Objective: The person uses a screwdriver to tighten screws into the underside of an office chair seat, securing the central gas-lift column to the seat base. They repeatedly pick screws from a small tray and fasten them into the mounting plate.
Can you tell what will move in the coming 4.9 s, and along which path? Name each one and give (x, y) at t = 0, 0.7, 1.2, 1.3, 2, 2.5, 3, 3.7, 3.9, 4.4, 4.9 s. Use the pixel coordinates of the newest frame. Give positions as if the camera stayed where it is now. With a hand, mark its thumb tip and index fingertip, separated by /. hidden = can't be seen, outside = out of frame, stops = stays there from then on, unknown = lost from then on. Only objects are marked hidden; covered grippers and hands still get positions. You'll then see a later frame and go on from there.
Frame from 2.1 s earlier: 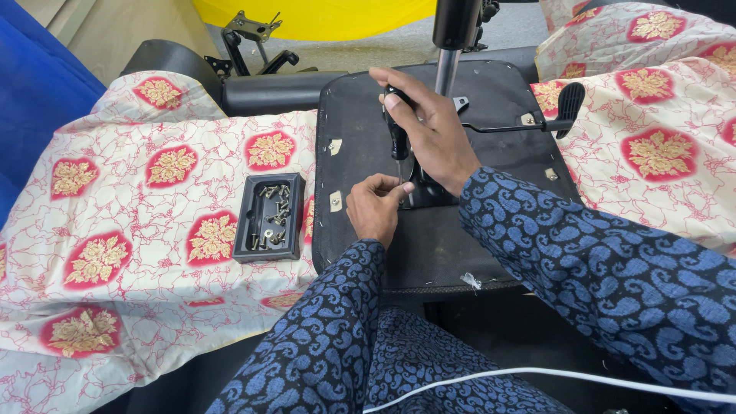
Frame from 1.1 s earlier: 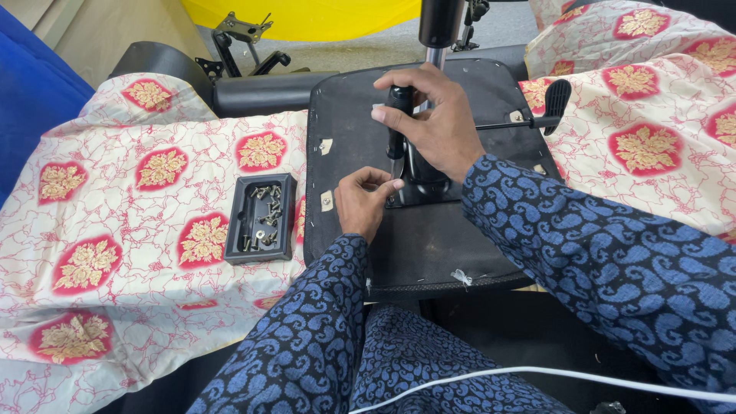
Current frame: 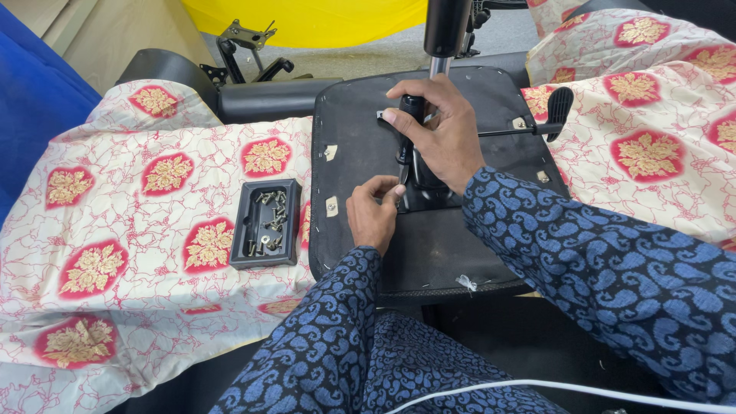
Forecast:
black-handled screwdriver: (407, 138) (396, 143) (397, 144) (394, 146) (399, 141) (397, 141) (405, 144) (395, 141) stops
left hand: (401, 187)/(398, 183) (400, 189)/(399, 186) (396, 187)/(403, 188) (397, 188)/(403, 188) (405, 188)/(396, 190) (401, 188)/(400, 184) (408, 194)/(393, 193) (401, 191)/(391, 190) (399, 193)/(393, 190) (400, 194)/(394, 197) (398, 194)/(400, 189)
right hand: (386, 117)/(390, 98) (370, 127)/(372, 101) (373, 128)/(375, 107) (374, 124)/(370, 106) (389, 113)/(378, 88) (378, 116)/(371, 89) (385, 122)/(386, 101) (383, 112)/(378, 82) (389, 120)/(380, 88) (392, 105)/(378, 82) (390, 107)/(377, 81)

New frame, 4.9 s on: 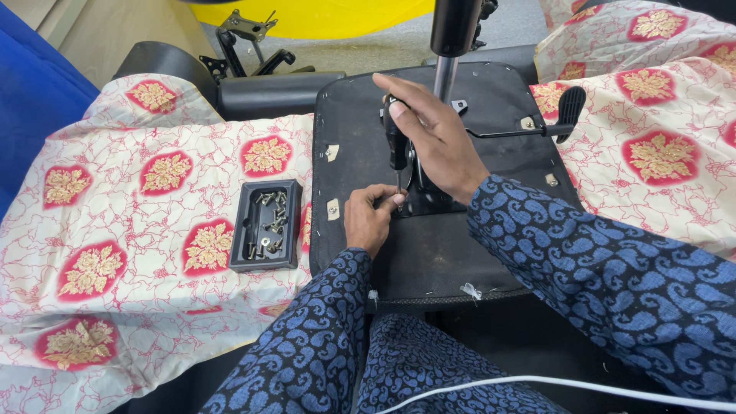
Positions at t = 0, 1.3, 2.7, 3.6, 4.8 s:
right hand: (392, 108)/(378, 82) (395, 124)/(393, 103) (394, 114)/(382, 81) (407, 104)/(396, 70) (401, 106)/(388, 77)

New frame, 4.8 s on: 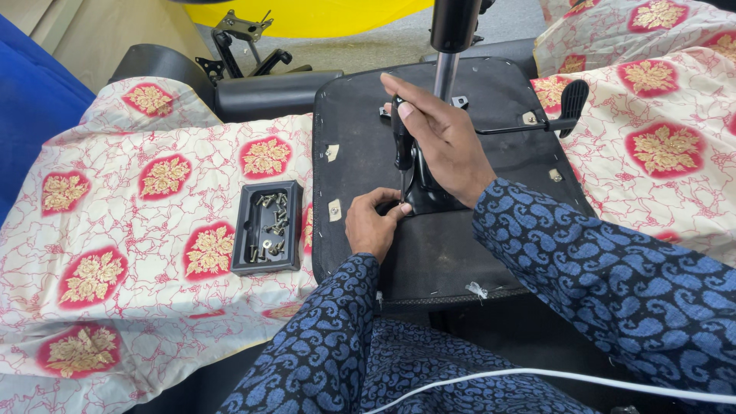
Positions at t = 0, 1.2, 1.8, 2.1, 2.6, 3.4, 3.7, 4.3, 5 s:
left hand: (408, 209)/(398, 198) (407, 209)/(395, 196) (410, 211)/(397, 199) (412, 211)/(398, 197) (408, 206)/(399, 196) (411, 206)/(397, 202) (409, 203)/(400, 200) (407, 197)/(396, 190) (402, 189)/(395, 190)
right hand: (400, 111)/(386, 82) (405, 107)/(392, 70) (393, 107)/(382, 72) (388, 113)/(378, 93) (385, 128)/(383, 107) (391, 117)/(375, 80) (378, 128)/(378, 105) (379, 129)/(381, 107) (389, 132)/(375, 97)

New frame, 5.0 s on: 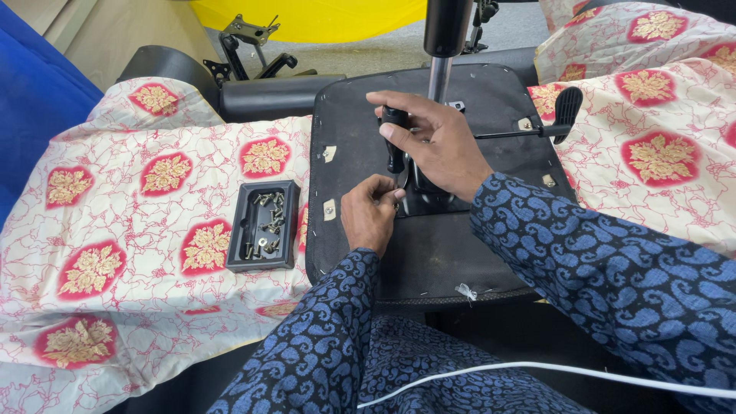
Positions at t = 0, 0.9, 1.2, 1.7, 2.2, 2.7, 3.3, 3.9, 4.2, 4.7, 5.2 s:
left hand: (400, 190)/(393, 191) (410, 186)/(397, 179) (406, 184)/(393, 187) (410, 186)/(393, 186) (412, 188)/(393, 183) (409, 186)/(398, 183) (410, 183)/(401, 181) (410, 186)/(397, 178) (405, 181)/(398, 179) (403, 181)/(403, 171) (403, 185)/(395, 181)
right hand: (386, 132)/(373, 97) (389, 128)/(391, 101) (389, 121)/(378, 84) (398, 117)/(388, 75) (381, 134)/(381, 105) (386, 128)/(386, 105) (384, 127)/(384, 106) (386, 128)/(384, 105) (396, 126)/(377, 98) (396, 132)/(396, 84) (391, 130)/(380, 97)

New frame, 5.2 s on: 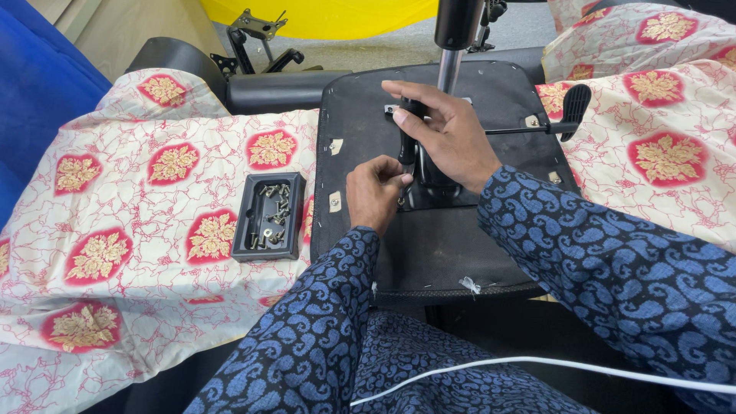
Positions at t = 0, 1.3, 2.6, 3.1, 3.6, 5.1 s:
right hand: (398, 118)/(388, 85) (396, 131)/(380, 96) (393, 138)/(383, 97) (398, 138)/(389, 98) (397, 137)/(389, 103) (401, 134)/(390, 95)

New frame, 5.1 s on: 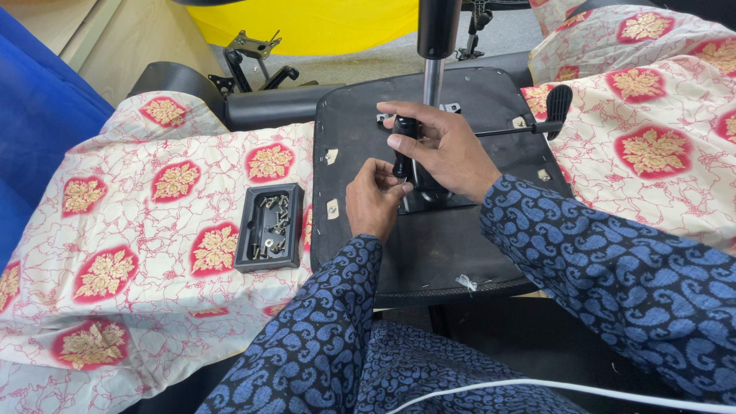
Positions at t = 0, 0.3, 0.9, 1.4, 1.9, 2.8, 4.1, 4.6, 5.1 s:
left hand: (409, 187)/(393, 175) (401, 188)/(390, 159) (402, 186)/(388, 154) (398, 186)/(388, 156) (401, 190)/(387, 166) (401, 191)/(387, 156) (401, 187)/(382, 152) stops

